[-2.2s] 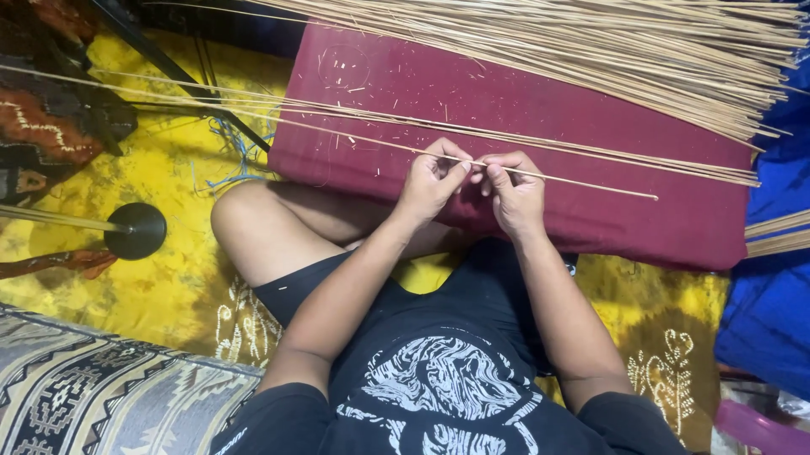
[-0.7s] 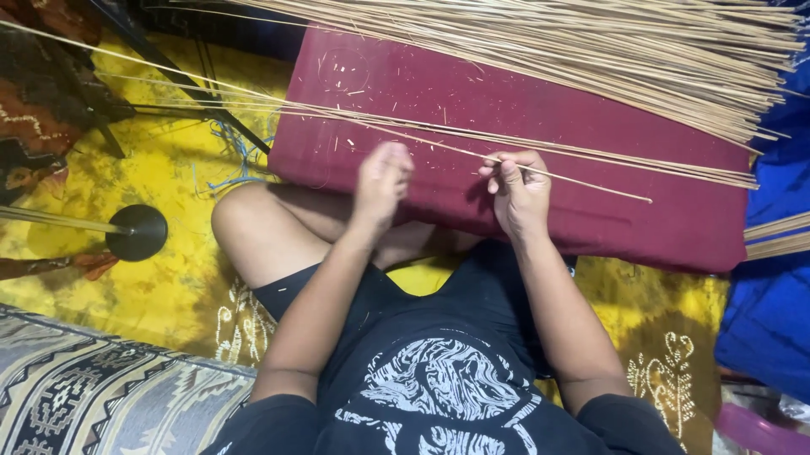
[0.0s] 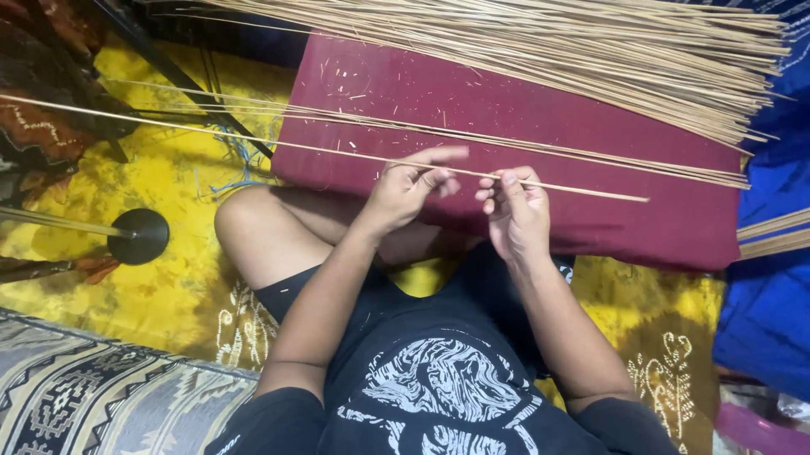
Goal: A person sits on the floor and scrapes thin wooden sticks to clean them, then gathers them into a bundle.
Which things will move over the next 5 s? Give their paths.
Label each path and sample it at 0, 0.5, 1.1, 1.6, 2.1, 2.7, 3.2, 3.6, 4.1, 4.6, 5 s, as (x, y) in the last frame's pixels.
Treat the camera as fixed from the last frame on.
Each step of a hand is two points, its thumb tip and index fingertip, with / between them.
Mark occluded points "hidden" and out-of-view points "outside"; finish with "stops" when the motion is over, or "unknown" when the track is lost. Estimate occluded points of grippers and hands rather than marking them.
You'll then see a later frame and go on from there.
long thin wooden stick: (324, 149) (382, 99) (388, 189) (445, 152) (489, 155) (475, 153) (539, 179) (509, 152) (399, 175) (340, 160) (325, 160)
left hand: (445, 171)/(456, 149) (257, 107)/(234, 77) (485, 197)/(489, 184) (406, 155)/(402, 154) (390, 169)/(390, 171) (326, 168)/(333, 171) (423, 185)/(414, 190) (228, 108)/(238, 86) (404, 177)/(419, 172) (340, 158)/(356, 160) (342, 164)/(357, 164)
right hand: (512, 171)/(505, 173) (574, 167)/(569, 167) (540, 186)/(533, 187) (662, 151)/(661, 154) (580, 141)/(558, 144) (755, 140)/(721, 143) (594, 174)/(579, 170) (653, 175)/(635, 170) (500, 201)/(485, 191) (484, 226)/(480, 201) (484, 217)/(476, 204)

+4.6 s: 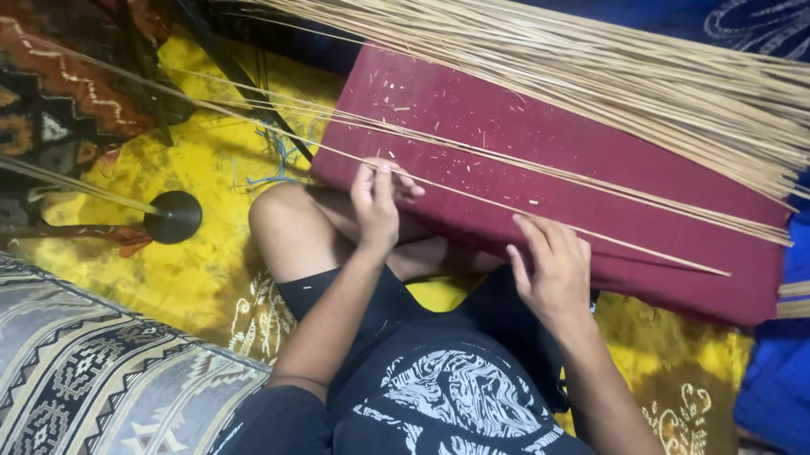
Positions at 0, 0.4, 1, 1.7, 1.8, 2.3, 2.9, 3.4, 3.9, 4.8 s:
long thin wooden stick: (380, 167) (366, 165) (404, 186) (409, 194) (407, 193) (432, 196) (459, 212) (495, 206) (578, 188) (503, 211)
left hand: (380, 165)/(394, 168) (381, 171)/(395, 173) (353, 159)/(362, 158) (327, 153)/(343, 156) (326, 154)/(342, 158) (309, 158)/(326, 159) (289, 153)/(304, 155) (212, 135)/(231, 135) (186, 121)/(157, 111) (266, 122)/(281, 118)
right hand: (512, 247)/(511, 222) (513, 238)/(506, 225) (544, 266)/(541, 251) (548, 269)/(543, 264) (556, 269)/(550, 263) (627, 259)/(624, 252) (581, 259)/(576, 253) (645, 255)/(647, 249) (651, 245)/(655, 236) (600, 253)/(595, 244)

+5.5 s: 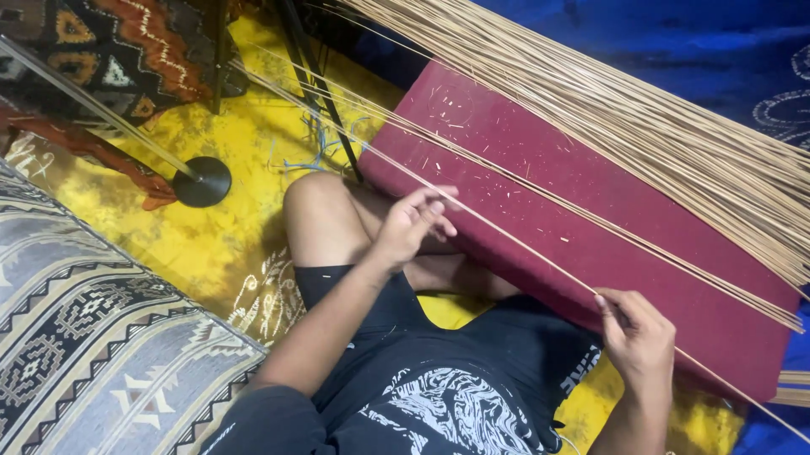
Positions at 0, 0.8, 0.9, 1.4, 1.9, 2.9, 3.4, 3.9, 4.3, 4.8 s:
long thin wooden stick: (532, 252) (524, 247) (522, 252) (539, 253) (526, 264) (558, 282) (513, 248) (510, 250) (512, 262) (511, 265)
left hand: (437, 204)/(447, 187) (348, 123)/(358, 122) (385, 135)/(392, 135) (491, 196)/(495, 197) (451, 164)/(457, 170) (402, 140)/(409, 129) (495, 227)/(503, 226) (505, 246)/(513, 246) (497, 256)/(503, 254) (499, 258)/(506, 255)
right hand: (603, 301)/(601, 293) (613, 326)/(610, 317) (604, 328)/(600, 318) (550, 272)/(543, 263) (557, 305)/(544, 304) (581, 316)/(573, 310) (552, 304)/(544, 296) (526, 268)/(517, 259) (524, 272)/(522, 270) (523, 272)/(520, 272)

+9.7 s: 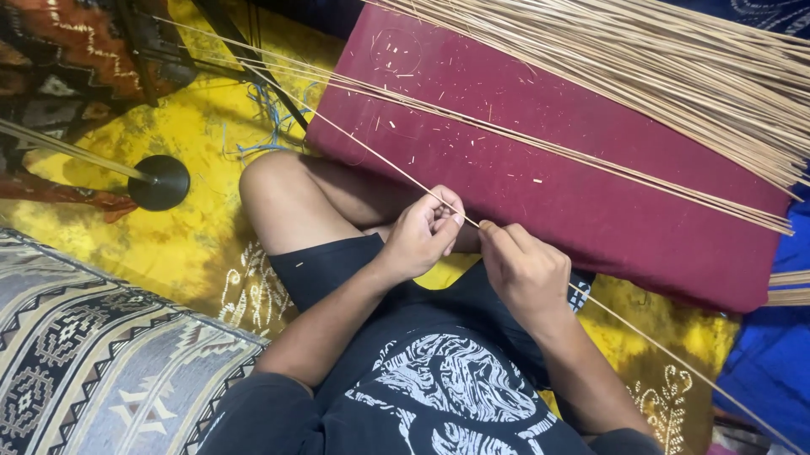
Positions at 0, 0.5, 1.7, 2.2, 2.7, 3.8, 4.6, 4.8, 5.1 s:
long thin wooden stick: (481, 227) (483, 230) (480, 228) (480, 228) (481, 228) (472, 223) (458, 234) (460, 247) (456, 247)
left hand: (458, 219)/(464, 218) (459, 221)/(464, 223) (466, 218)/(468, 215) (465, 220)/(474, 216) (464, 219)/(474, 212) (370, 136)/(382, 141) (325, 126)/(343, 138) (313, 122)/(321, 119) (304, 122)/(278, 92)
right hand: (490, 226)/(484, 228) (487, 234)/(478, 232) (489, 231)/(474, 244) (485, 232)/(473, 235) (485, 233)/(477, 227) (487, 239)/(482, 236) (506, 271)/(496, 278) (502, 278)/(494, 290) (499, 277)/(493, 290)

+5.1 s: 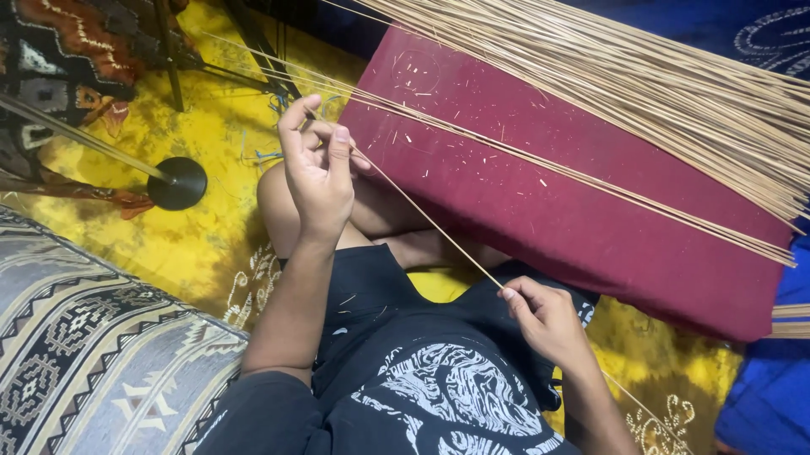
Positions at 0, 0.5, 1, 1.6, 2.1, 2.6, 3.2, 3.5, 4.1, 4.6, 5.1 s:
long thin wooden stick: (471, 258) (471, 261) (453, 225) (399, 183) (424, 172) (452, 162) (429, 150) (409, 138) (397, 130) (408, 127) (414, 134)
left hand: (337, 129)/(315, 99) (335, 132)/(368, 154) (370, 156)/(390, 167) (435, 193)/(454, 202) (389, 154)/(416, 162) (447, 149)/(472, 156) (413, 132)/(438, 136) (484, 170)/(503, 177) (450, 146)/(469, 155) (401, 122)/(415, 123) (408, 127)/(422, 124)
right hand: (509, 291)/(502, 305) (507, 291)/(502, 306) (513, 279)/(501, 278) (529, 258)/(515, 247) (545, 233)/(534, 226) (541, 231)/(532, 228) (573, 223)/(566, 220) (561, 226)/(556, 221) (620, 232)/(612, 227) (659, 258)/(661, 247) (670, 267)/(674, 258)

